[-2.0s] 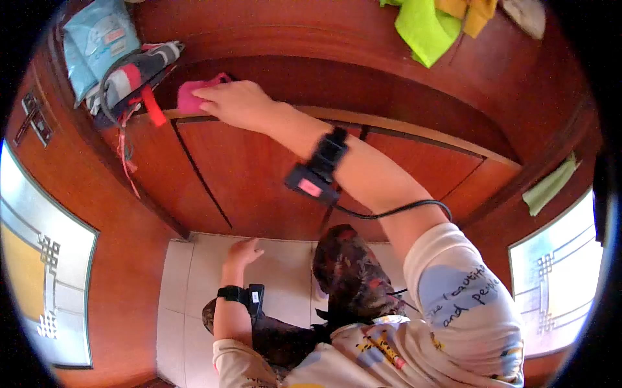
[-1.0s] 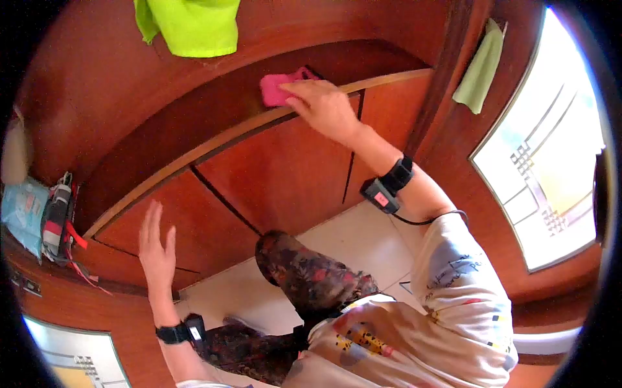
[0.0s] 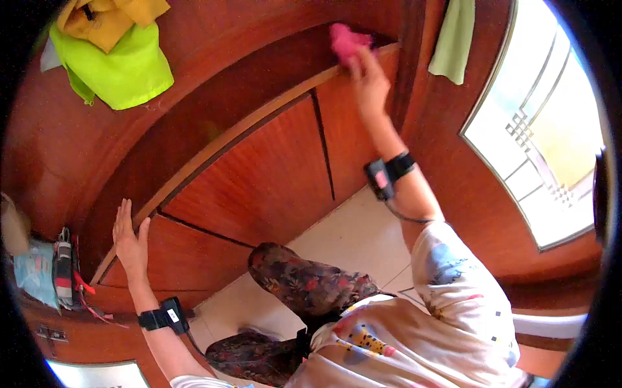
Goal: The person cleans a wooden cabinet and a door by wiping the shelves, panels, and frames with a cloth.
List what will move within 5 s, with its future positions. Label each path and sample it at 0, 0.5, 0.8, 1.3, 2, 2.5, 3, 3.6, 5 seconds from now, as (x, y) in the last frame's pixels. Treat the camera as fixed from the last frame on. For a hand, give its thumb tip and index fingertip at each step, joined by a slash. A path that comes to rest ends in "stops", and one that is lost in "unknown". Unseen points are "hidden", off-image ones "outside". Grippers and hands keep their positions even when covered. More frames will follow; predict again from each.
pink cloth with black trim: (350, 45) (336, 104) (336, 85) (374, 86) (334, 113) (384, 85) (338, 145) (353, 155) (179, 202)
right hand: (353, 60)/(359, 48) (327, 115)/(341, 100) (332, 93)/(345, 71) (363, 94)/(380, 79) (325, 129)/(335, 108) (380, 85)/(395, 75) (330, 144)/(346, 133) (351, 154)/(360, 147) (197, 216)/(171, 218)

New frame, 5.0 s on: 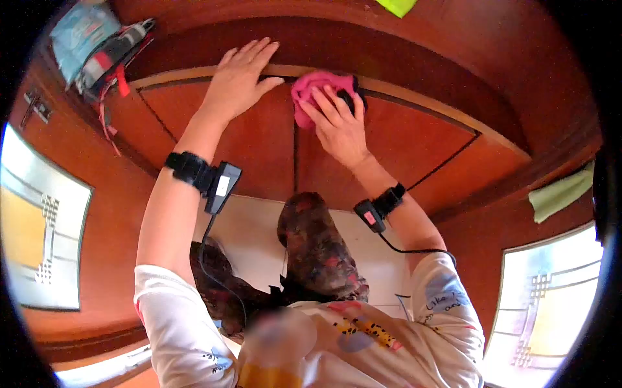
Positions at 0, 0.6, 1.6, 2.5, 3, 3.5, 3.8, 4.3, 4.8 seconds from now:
pink cloth with black trim: (326, 97) (337, 127) (160, 110) (161, 106) (227, 140) (195, 122) (171, 133) (273, 142) (221, 148)
left hand: (276, 78)/(276, 42) (185, 200)/(179, 169) (178, 250)/(174, 240) (206, 193)/(215, 180) (214, 230)/(209, 222) (222, 223)/(218, 215) (213, 219)/(209, 213) (219, 226)/(215, 219) (216, 222)/(212, 215)
right hand: (323, 123)/(307, 101) (351, 147)/(325, 134) (176, 120)/(155, 118) (177, 119)/(157, 116) (244, 148)/(222, 147) (209, 133)/(188, 131) (188, 145)/(170, 143) (291, 150)/(266, 149) (237, 157)/(219, 156)

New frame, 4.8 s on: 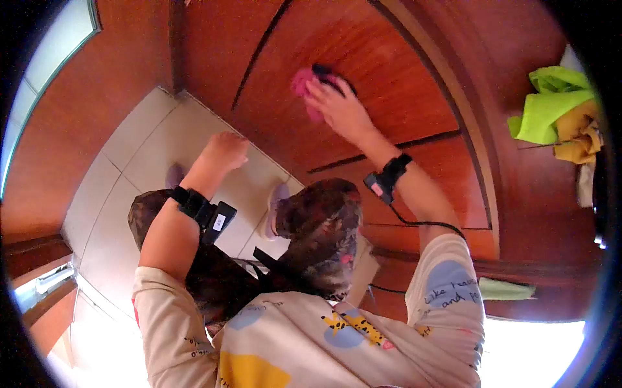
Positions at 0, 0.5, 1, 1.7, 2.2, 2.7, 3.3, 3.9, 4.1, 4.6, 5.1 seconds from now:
pink cloth with black trim: (319, 91) (424, 97) (286, 125) (249, 78) (231, 117) (275, 55) (268, 146) (275, 150) (295, 161) (320, 95) (281, 154)
left hand: (243, 160)/(239, 148) (245, 165)/(243, 150) (244, 165)/(244, 143) (248, 163)/(247, 152) (243, 171)/(240, 155) (252, 180)/(253, 171) (255, 195)/(251, 180) (247, 184)/(247, 170) (233, 173)/(236, 162) (226, 164)/(229, 160) (227, 166)/(226, 158)
right hand: (328, 113)/(310, 96) (412, 115)/(407, 91) (299, 140)/(283, 132) (262, 95)/(245, 82) (245, 130)/(235, 124) (283, 76)/(265, 59) (282, 156)/(272, 151) (288, 162)/(282, 157) (310, 171)/(303, 169) (326, 118)/(306, 102) (294, 164)/(282, 158)

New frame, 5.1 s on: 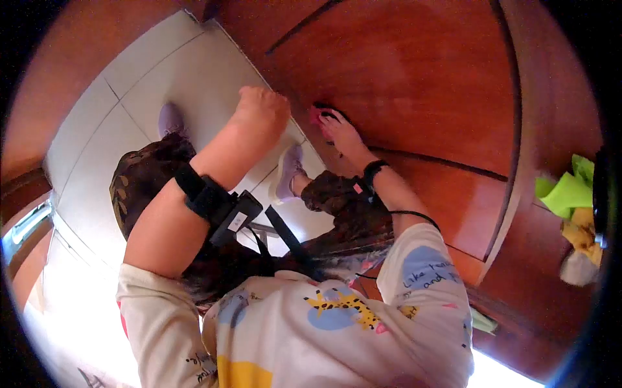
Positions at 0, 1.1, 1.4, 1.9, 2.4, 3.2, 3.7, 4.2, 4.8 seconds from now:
pink cloth with black trim: (324, 117) (343, 131) (440, 140) (338, 130) (408, 130) outside (321, 26) (289, 72) (466, 47)
left hand: (273, 122)/(274, 110) (266, 118)/(269, 100) (268, 113)/(266, 111) (266, 112)/(265, 110) (268, 112)/(267, 111) (276, 119)/(279, 111) (295, 149)/(295, 133) (302, 150)/(299, 126) (282, 127)/(284, 119)
right hand: (336, 134)/(323, 122) (352, 147)/(342, 137) (434, 162)/(424, 139) (345, 150)/(337, 140) (411, 155)/(402, 135) (448, 2)/outside (328, 49)/(314, 27) (300, 87)/(289, 79) (444, 56)/(452, 31)

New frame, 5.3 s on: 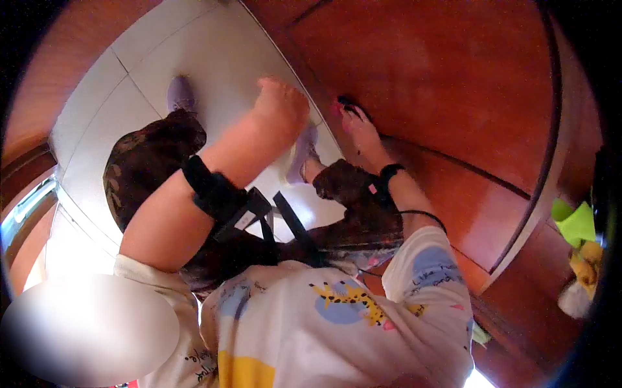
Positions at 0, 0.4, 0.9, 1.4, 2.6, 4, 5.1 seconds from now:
pink cloth with black trim: (346, 108) (323, 93) (307, 55) (378, 119) (457, 149) (574, 187) hidden
left hand: (287, 115)/(293, 101) (297, 139)/(299, 121) (299, 125)/(300, 114) (292, 107)/(291, 99) (311, 100)/(308, 94) (174, 166)/(173, 140) (292, 58)/(281, 58)
right hand: (354, 127)/(344, 112) (333, 111)/(323, 100) (317, 69)/(307, 54) (388, 143)/(378, 123) (452, 175)/(455, 150) (590, 210)/(586, 174) unknown

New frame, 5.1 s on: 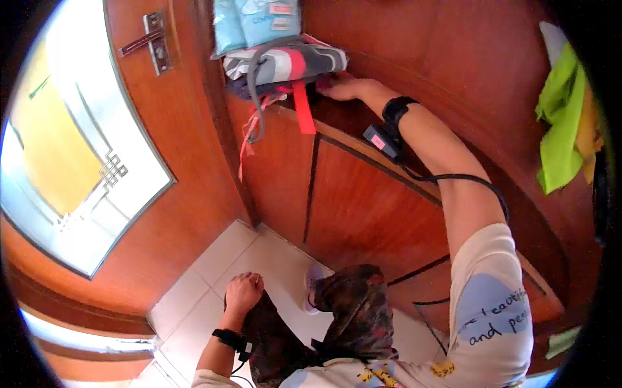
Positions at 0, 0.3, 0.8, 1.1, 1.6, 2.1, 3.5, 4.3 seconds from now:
pink cloth with black trim: (332, 82) (340, 96) (472, 185) (514, 220) (442, 179) (262, 231) (256, 186) (264, 150)
left hand: (260, 280)/(257, 281) (254, 277)/(251, 278) (223, 304)/(221, 302) (216, 318)/(213, 312) (255, 275)/(258, 259) (232, 249)/(235, 231) (213, 241)/(213, 235) (237, 254)/(236, 243)
right hand: (313, 91)/(314, 79) (313, 118)/(311, 102) (466, 202)/(467, 174) (506, 235)/(513, 212) (432, 171)/(442, 159) (281, 188)/(276, 186) (273, 186)/(276, 165) (292, 156)/(268, 134)

